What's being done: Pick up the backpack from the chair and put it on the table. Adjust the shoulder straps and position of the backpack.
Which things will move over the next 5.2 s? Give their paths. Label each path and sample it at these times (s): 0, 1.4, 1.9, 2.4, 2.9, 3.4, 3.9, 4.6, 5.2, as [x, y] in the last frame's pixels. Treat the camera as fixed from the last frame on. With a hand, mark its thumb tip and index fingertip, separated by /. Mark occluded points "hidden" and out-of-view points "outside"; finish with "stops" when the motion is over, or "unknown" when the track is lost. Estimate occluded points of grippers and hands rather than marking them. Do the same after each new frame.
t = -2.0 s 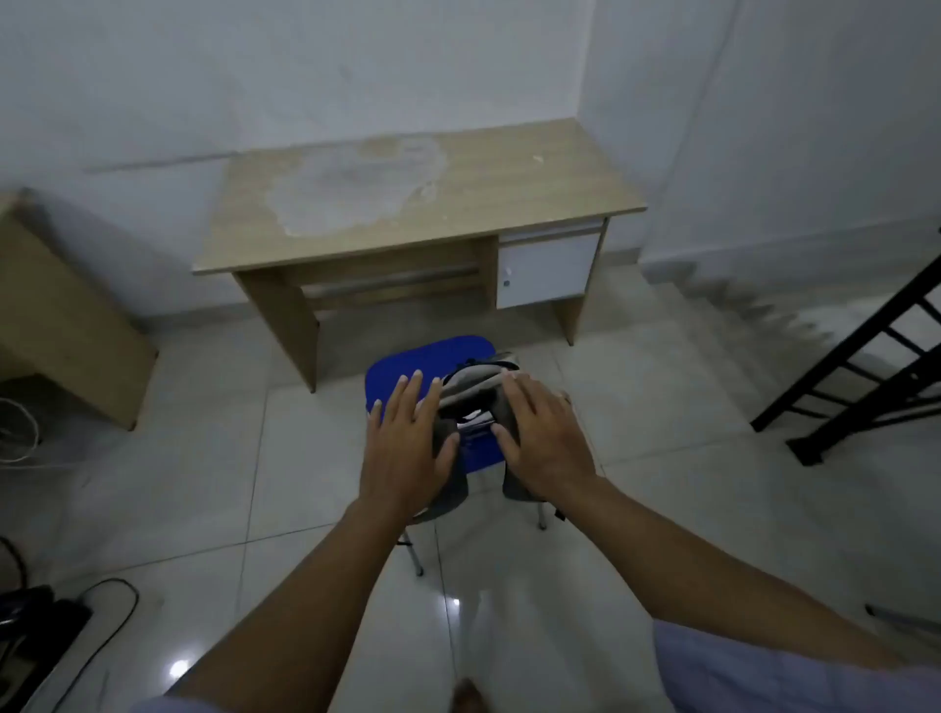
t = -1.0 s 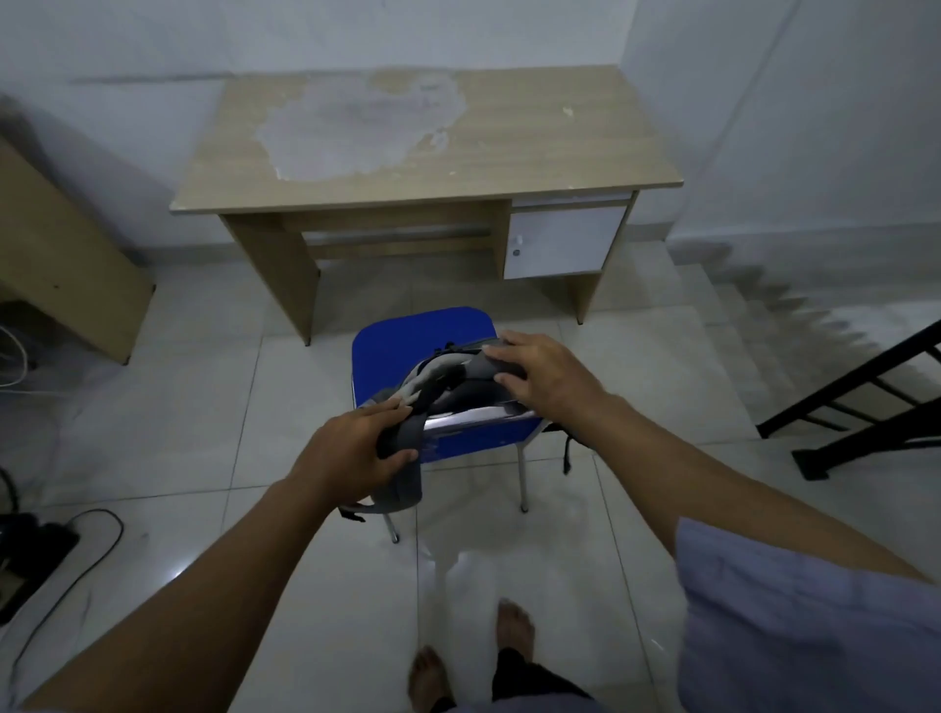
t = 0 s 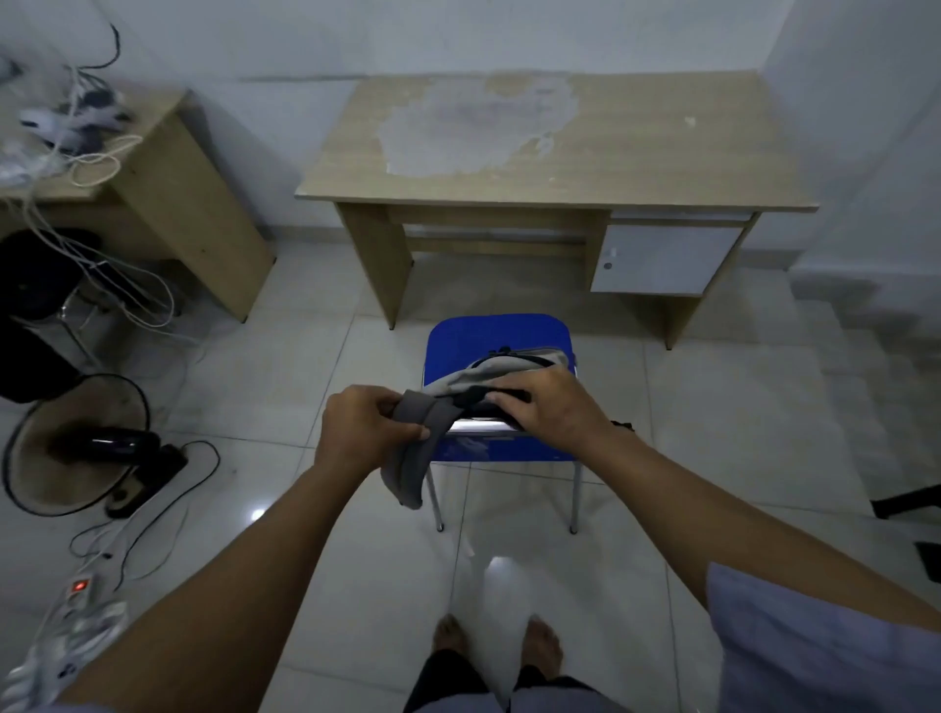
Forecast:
gray printed backpack: [478, 388] [504, 387] [513, 419] [510, 425] [516, 382] [606, 196] [790, 65] [751, 40] [729, 54]
left hand: [429, 431]/[407, 406] [465, 345]/[433, 366] [492, 367]/[445, 393] [481, 385]/[463, 395] [496, 371]/[480, 369] [569, 147]/[559, 151] outside/[739, 4] outside [703, 27]/[700, 28]
right hand: [492, 393]/[483, 380] [530, 309]/[546, 340] [524, 371]/[570, 389] [537, 395]/[559, 390] [557, 341]/[555, 339] [672, 123]/[676, 109] outside outside [764, 19]/[765, 13]

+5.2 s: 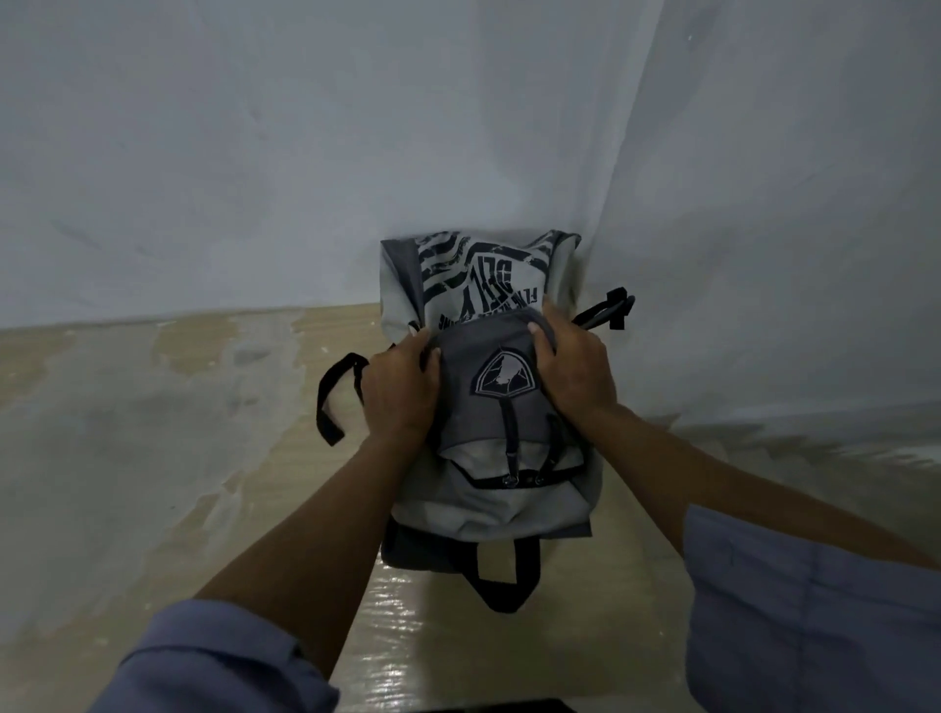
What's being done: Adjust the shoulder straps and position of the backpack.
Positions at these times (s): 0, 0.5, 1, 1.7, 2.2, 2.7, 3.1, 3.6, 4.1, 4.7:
left hand: [432, 348]/[431, 339] [458, 376]/[438, 350] [364, 360]/[355, 381] [375, 356]/[364, 339] [405, 308]/[404, 303] [379, 268]/[391, 293] [515, 268]/[499, 263] [597, 277]/[559, 247] [566, 263]/[555, 279] [553, 245]/[548, 259]
right hand: [535, 325]/[539, 302] [539, 361]/[560, 318] [423, 344]/[439, 317] [418, 344]/[422, 356] [428, 346]/[429, 323] [421, 336]/[435, 319] [548, 331]/[553, 318] [602, 356]/[607, 370] [597, 326]/[597, 334] [567, 273]/[552, 293]

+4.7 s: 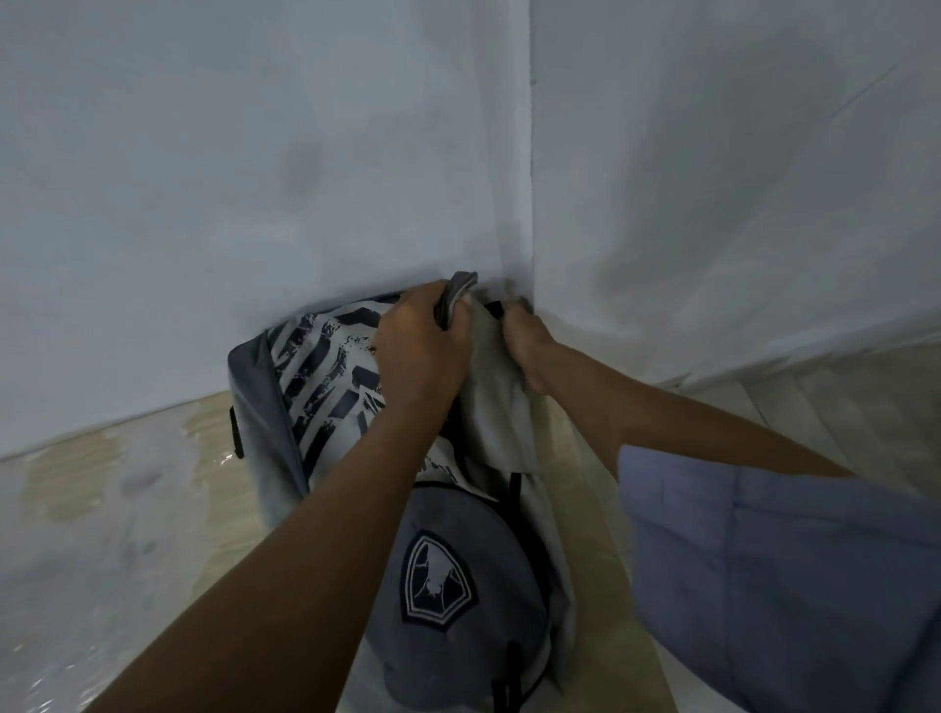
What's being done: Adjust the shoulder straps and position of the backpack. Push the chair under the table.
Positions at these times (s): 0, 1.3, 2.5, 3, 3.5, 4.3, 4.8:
gray printed backpack: [419, 492] [415, 511] [415, 523] stops
left hand: [461, 293]/[459, 311] [331, 543]/[330, 545] outside outside unknown
right hand: [503, 298]/[494, 317] [495, 521]/[500, 509] outside/[440, 693] outside unknown

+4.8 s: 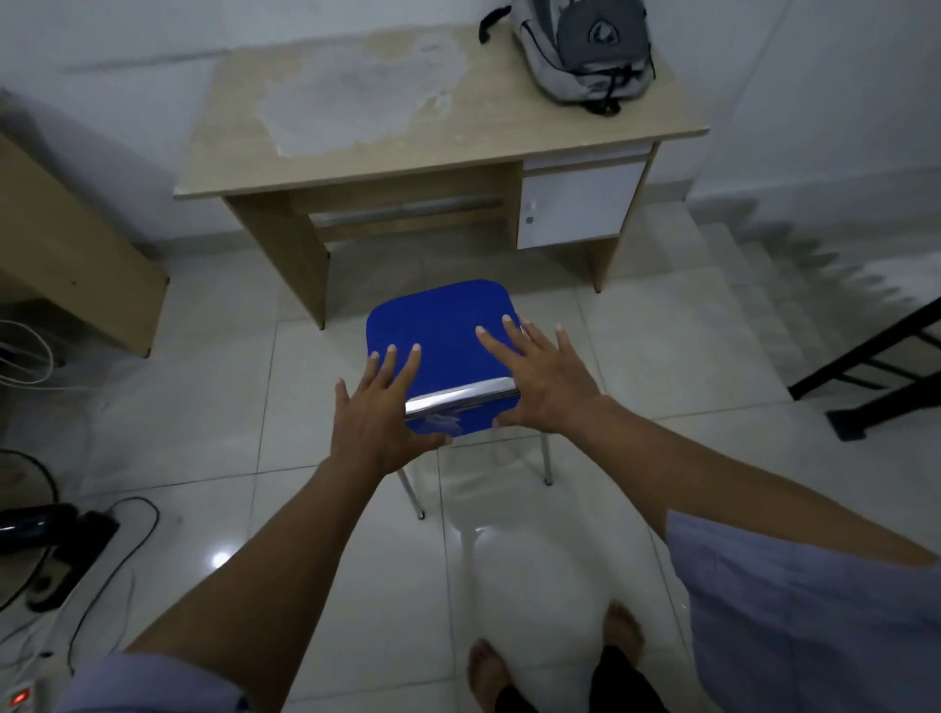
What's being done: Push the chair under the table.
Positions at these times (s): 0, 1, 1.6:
blue folding chair: [448, 368] [434, 285] [420, 192]
left hand: [454, 435]/[413, 344] [420, 316]/[407, 311] [399, 215]/[393, 216]
right hand: [491, 423]/[486, 326] [485, 302]/[488, 292] [464, 206]/[468, 200]

